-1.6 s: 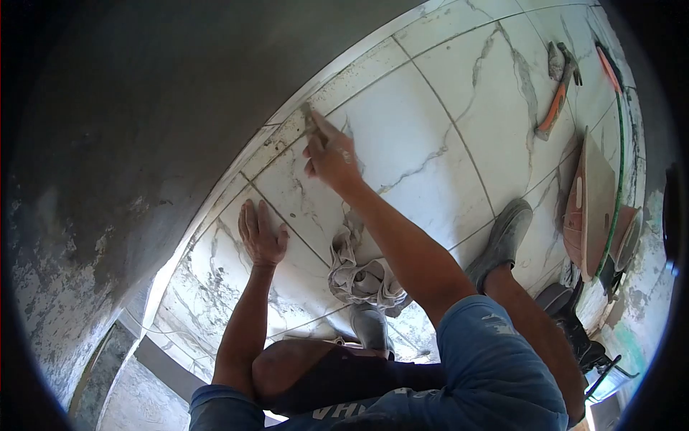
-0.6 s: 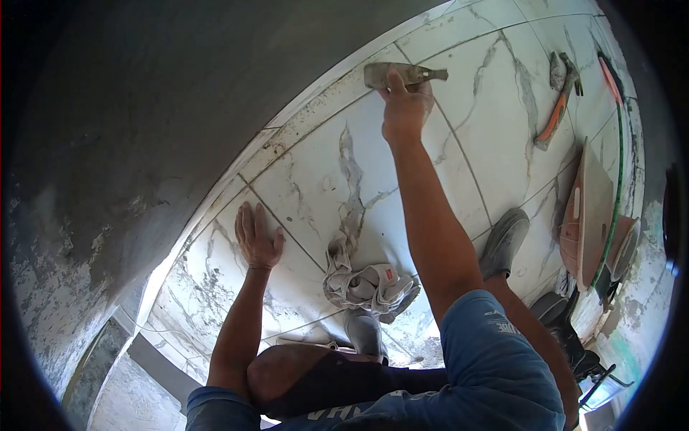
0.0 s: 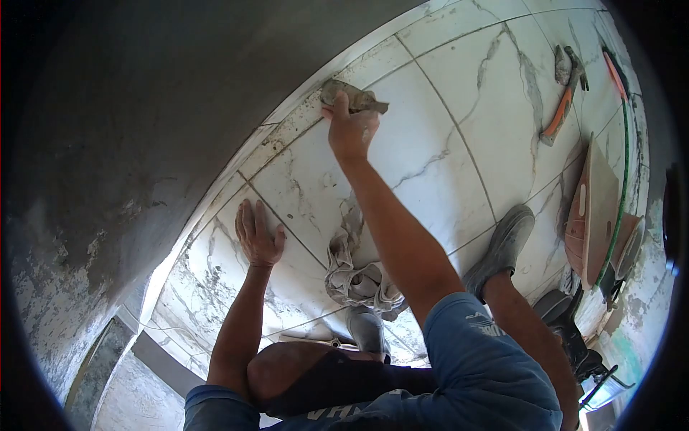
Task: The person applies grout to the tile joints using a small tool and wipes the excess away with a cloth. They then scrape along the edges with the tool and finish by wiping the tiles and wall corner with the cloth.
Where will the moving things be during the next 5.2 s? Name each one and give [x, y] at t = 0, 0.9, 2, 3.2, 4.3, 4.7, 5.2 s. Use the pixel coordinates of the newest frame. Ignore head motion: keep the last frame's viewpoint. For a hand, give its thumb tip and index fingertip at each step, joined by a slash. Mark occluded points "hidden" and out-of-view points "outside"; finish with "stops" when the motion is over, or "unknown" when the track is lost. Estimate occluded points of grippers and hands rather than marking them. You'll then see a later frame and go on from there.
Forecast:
small flat metal scraper: [350, 98] [280, 155] [275, 275] [259, 301] [266, 304] [268, 303] [268, 299]
dirty white cloth: [358, 280] [358, 280] [358, 280] [442, 174] [243, 216] [398, 186] [351, 107]
left hand: [281, 224]/[258, 202] [282, 224]/[258, 201] [274, 278]/[281, 276] [272, 302]/[257, 302] [279, 304]/[263, 305] stops
right hand: [343, 88]/[339, 95] [295, 165]/[291, 144] [289, 295]/[291, 275] [443, 167]/[446, 119] [238, 239]/[224, 227] [408, 150]/[409, 137] [321, 94]/[360, 61]

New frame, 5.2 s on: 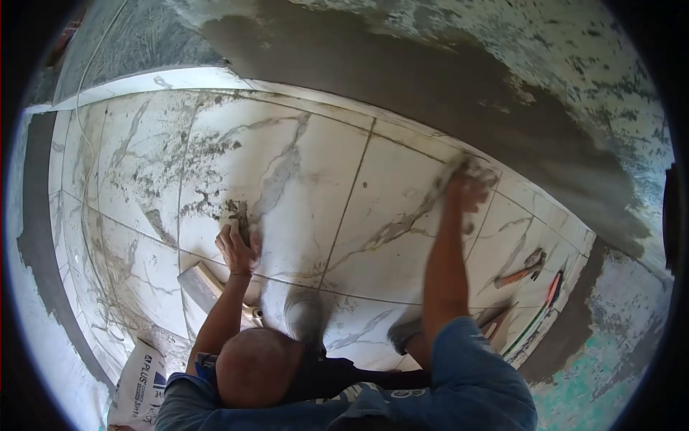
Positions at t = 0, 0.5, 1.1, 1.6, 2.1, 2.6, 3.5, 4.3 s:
small flat metal scraper: [242, 220] [243, 221] [243, 219] [243, 217] [322, 221] [330, 174] [345, 200] [380, 135]
dirty white cloth: [469, 181] [220, 152] [241, 222] [402, 196] [417, 239] [431, 244] [431, 245] [402, 266]
left hand: [254, 233]/[234, 220] [253, 232]/[234, 219] [251, 236]/[241, 222] [244, 231]/[239, 222] [321, 231]/[317, 220] [324, 168]/[326, 166] [347, 188]/[346, 189] [302, 181]/[289, 164]
right hand: [469, 160]/[491, 170] [215, 160]/[228, 120] [249, 233]/[241, 206] [385, 202]/[399, 190] [413, 246]/[429, 229] [423, 259]/[439, 238] [422, 257]/[441, 238] [382, 146]/[380, 136]

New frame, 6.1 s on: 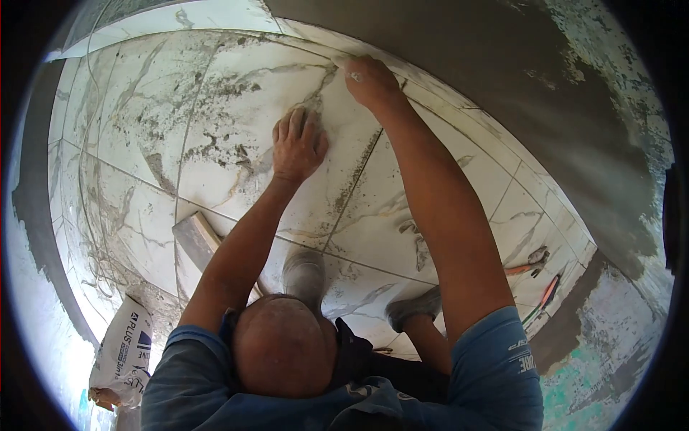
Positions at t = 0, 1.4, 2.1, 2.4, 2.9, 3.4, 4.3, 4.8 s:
small flat metal scraper: [340, 61] [455, 128] [446, 120] [496, 155] [503, 171] [490, 243] [484, 261] [484, 261]
dirty white cloth: [415, 237] [415, 237] [415, 237] [415, 237] [415, 237] [415, 237] [458, 145] [502, 184]
right hand: [350, 67]/[343, 63] [465, 139]/[449, 116] [460, 133]/[443, 110] [509, 167]/[492, 144] [508, 185]/[504, 161] [478, 240]/[500, 236] [428, 125]/[453, 121] [495, 172]/[495, 170]

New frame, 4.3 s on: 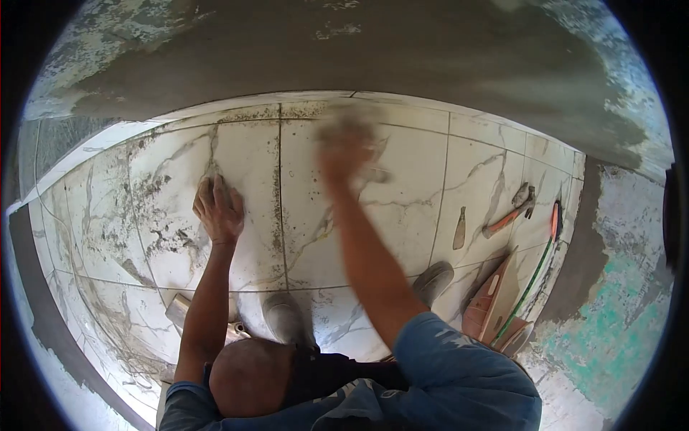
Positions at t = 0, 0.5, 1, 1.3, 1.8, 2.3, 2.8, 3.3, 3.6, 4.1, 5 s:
dirty white cloth: [350, 140] [426, 151] [155, 177] [368, 190] [314, 218] [263, 289] [376, 158] [440, 161] [493, 150] [296, 135] [294, 152]
left hand: [232, 191]/[217, 174] [228, 193]/[213, 179] [188, 225]/[170, 224] [286, 232]/[274, 215] [132, 238]/[122, 229] [210, 212]/[195, 199] [226, 208]/[215, 194] [253, 212]/[243, 192] [256, 212]/[239, 189] [257, 215]/[236, 189] [280, 146]/[270, 145]
right hand: [323, 133]/[345, 115] [416, 141]/[420, 138] [161, 187]/[146, 172] [349, 202]/[362, 188] [311, 232]/[319, 216] [270, 289]/[269, 270] [367, 172]/[381, 162] [465, 186]/[476, 163] [501, 147]/[511, 141] [293, 151]/[303, 132] [386, 188]/[412, 175]

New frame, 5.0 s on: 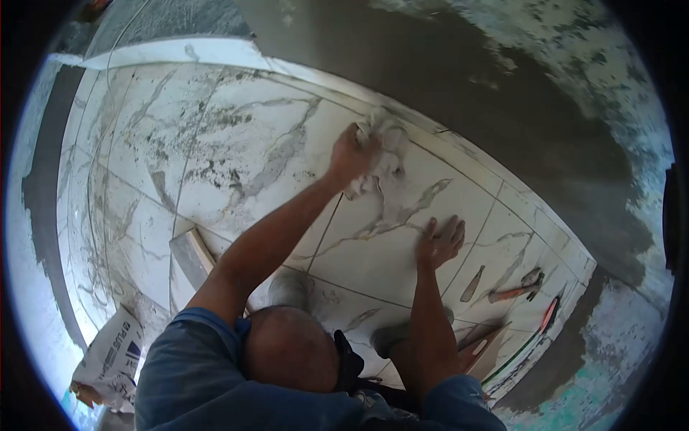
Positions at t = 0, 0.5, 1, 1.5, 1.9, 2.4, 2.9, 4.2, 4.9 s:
dirty white cloth: [379, 154] [260, 159] [263, 146] [275, 131] [268, 172] [289, 133] [280, 129] [250, 122] [289, 120]
left hand: [376, 142]/[365, 138] [239, 146]/[240, 125] [298, 114]/[302, 121] [305, 108]/[305, 112] [287, 208]/[287, 196] [313, 85]/[296, 75] [306, 78]/[288, 69] [266, 66]/[252, 60] [340, 90]/[320, 76]
right hand: [434, 220]/[458, 219] [428, 200]/[439, 175] [411, 190]/[400, 162] stops

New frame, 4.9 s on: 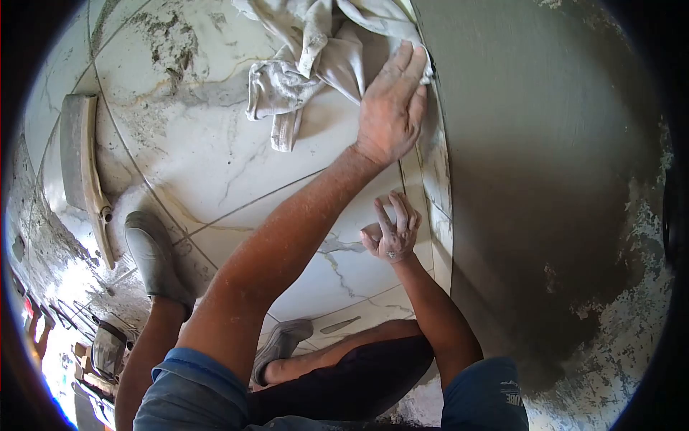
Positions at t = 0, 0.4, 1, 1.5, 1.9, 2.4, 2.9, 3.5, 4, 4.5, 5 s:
dirty white cloth: [323, 54] [334, 63] [365, 106] [332, 90] [370, 114] [379, 137] [365, 323] [370, 253] [380, 227] [373, 223] [348, 206]
left hand: [422, 90]/[420, 51] [423, 96]/[423, 58] [435, 182]/[443, 150] [422, 80]/[419, 43] [438, 174]/[446, 142] [426, 224]/[432, 205] [385, 425]/[392, 406] [432, 186]/[438, 165] [429, 231]/[450, 213] [424, 235]/[445, 221] [415, 206]/[427, 188]
right hand: [364, 230]/[376, 200] [365, 231]/[376, 201] [365, 226]/[376, 202] [366, 228]/[378, 200] [365, 227]/[378, 201] [364, 230]/[379, 202] [373, 228]/[389, 204] [402, 265]/[422, 256] stops

